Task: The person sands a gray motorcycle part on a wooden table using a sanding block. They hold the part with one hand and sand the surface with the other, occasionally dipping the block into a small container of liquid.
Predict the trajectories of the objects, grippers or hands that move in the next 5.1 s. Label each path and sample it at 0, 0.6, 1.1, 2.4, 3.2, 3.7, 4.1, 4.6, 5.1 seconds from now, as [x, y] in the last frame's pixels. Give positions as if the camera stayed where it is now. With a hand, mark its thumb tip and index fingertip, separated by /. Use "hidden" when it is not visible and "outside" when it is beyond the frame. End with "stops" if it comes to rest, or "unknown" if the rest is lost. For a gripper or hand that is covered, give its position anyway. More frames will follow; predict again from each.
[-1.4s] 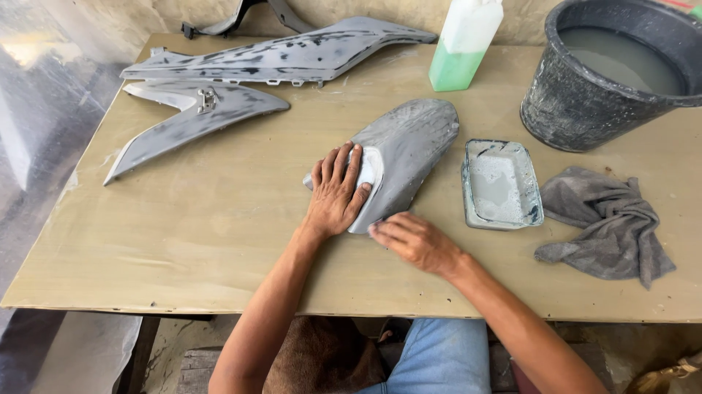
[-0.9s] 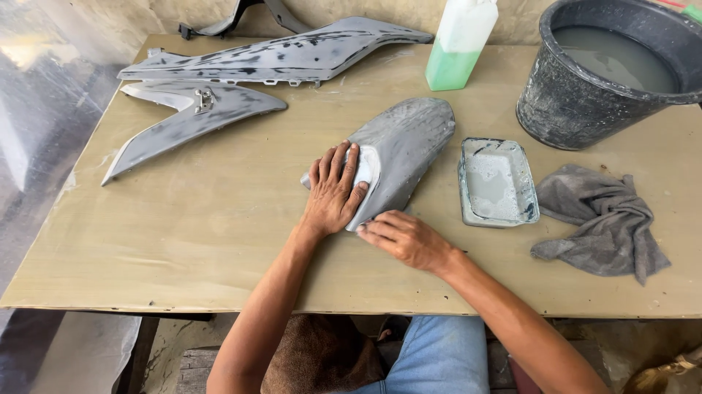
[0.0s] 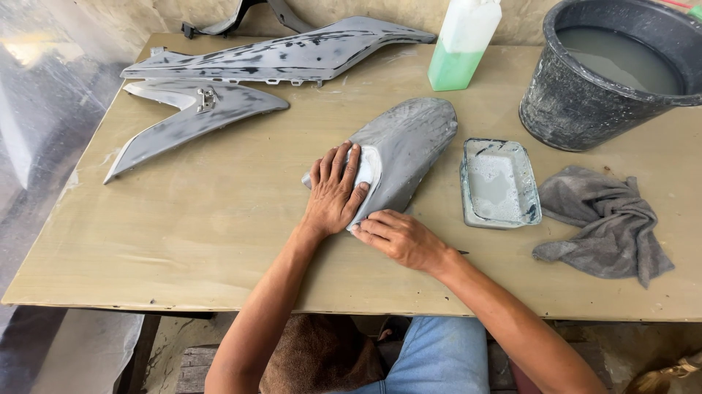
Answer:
small gray sanding block: [354, 228] [378, 225] [385, 222] [384, 224] [353, 232] [358, 230] [368, 225] [385, 202] [375, 218]
right hand: [363, 237]/[359, 235] [386, 233]/[382, 231] [393, 233]/[388, 231] [394, 229]/[386, 230] [361, 238]/[357, 237] [367, 233]/[360, 236] [378, 229]/[368, 231] [395, 209]/[380, 204] [386, 221]/[374, 220]

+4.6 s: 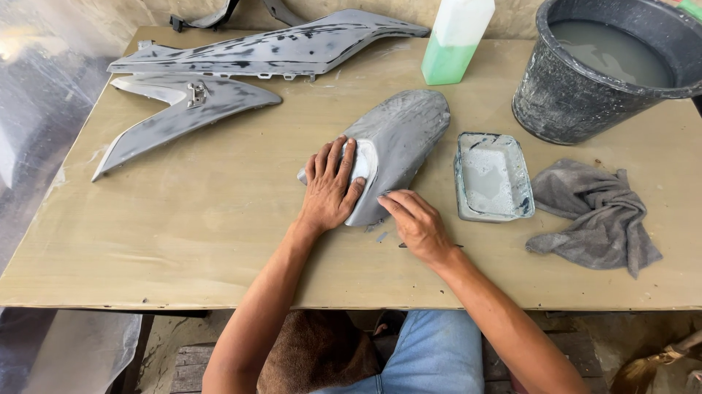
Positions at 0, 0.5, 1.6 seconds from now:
small gray sanding block: [382, 197] [371, 213] [381, 201]
right hand: [391, 205]/[377, 199] [383, 217]/[370, 216] [396, 194]/[385, 187]

